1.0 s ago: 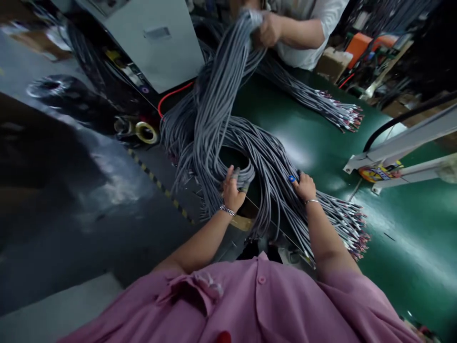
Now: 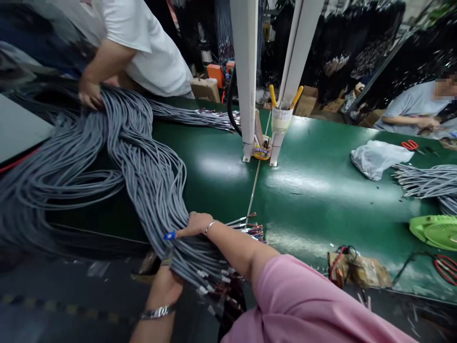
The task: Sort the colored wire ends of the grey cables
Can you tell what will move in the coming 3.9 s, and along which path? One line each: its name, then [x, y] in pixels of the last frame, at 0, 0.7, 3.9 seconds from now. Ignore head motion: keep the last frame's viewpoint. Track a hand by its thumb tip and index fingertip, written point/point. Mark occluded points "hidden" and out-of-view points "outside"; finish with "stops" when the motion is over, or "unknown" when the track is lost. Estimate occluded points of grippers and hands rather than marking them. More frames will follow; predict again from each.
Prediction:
grey cable bundle with colored wire ends: [146, 171] [220, 196] outside
left hand: [178, 249]/[180, 239] [343, 234]/[350, 238] outside
right hand: [168, 240]/[190, 220] [316, 220]/[304, 203] [113, 176]/[117, 171]

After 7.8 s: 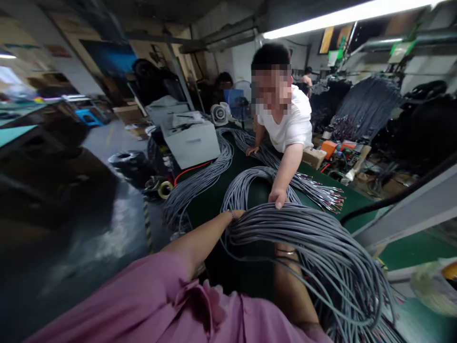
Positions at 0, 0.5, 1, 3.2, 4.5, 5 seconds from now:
grey cable bundle with colored wire ends: hidden outside hidden hidden hidden [167, 278]

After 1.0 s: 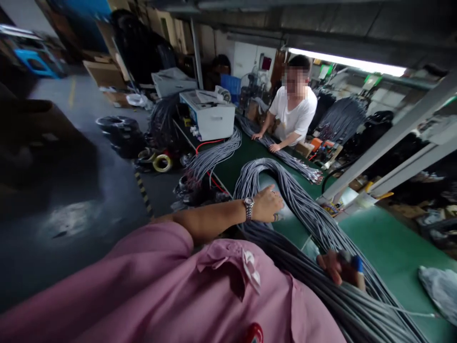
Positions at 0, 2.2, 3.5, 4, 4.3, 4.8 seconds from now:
grey cable bundle with colored wire ends: [300, 262] hidden hidden [272, 168] [280, 174] [278, 169]

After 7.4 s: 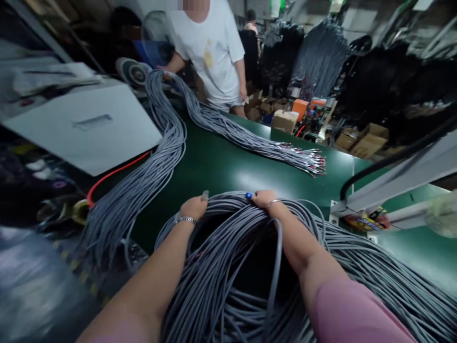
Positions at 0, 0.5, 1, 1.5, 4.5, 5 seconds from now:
grey cable bundle with colored wire ends: [236, 224] [241, 210] [245, 208] [239, 221] [263, 214] [263, 214]
right hand: [248, 194]/[257, 197] [252, 191]/[258, 190] [284, 164]/[288, 163] [272, 166]/[275, 163] unknown

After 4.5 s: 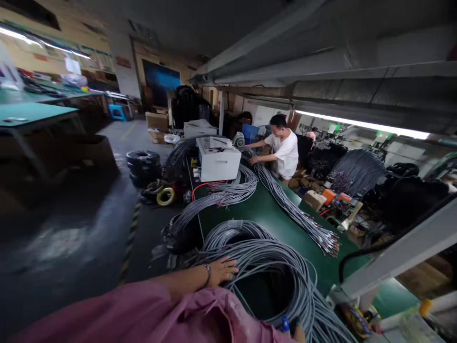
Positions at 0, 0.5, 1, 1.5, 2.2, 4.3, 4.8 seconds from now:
grey cable bundle with colored wire ends: [261, 171] [261, 171] [261, 171] [270, 165] [269, 171] [264, 187] [270, 208]

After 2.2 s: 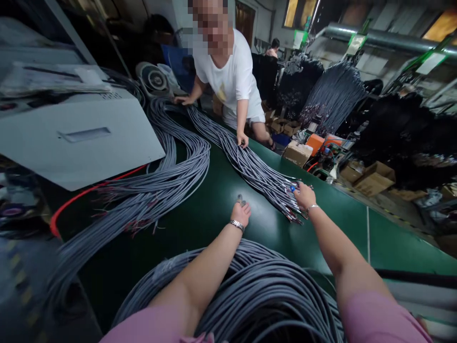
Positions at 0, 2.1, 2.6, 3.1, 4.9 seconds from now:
grey cable bundle with colored wire ends: [214, 133] [211, 182] [235, 275] outside hidden
right hand: [294, 189]/[297, 187] [214, 240]/[234, 240] unknown

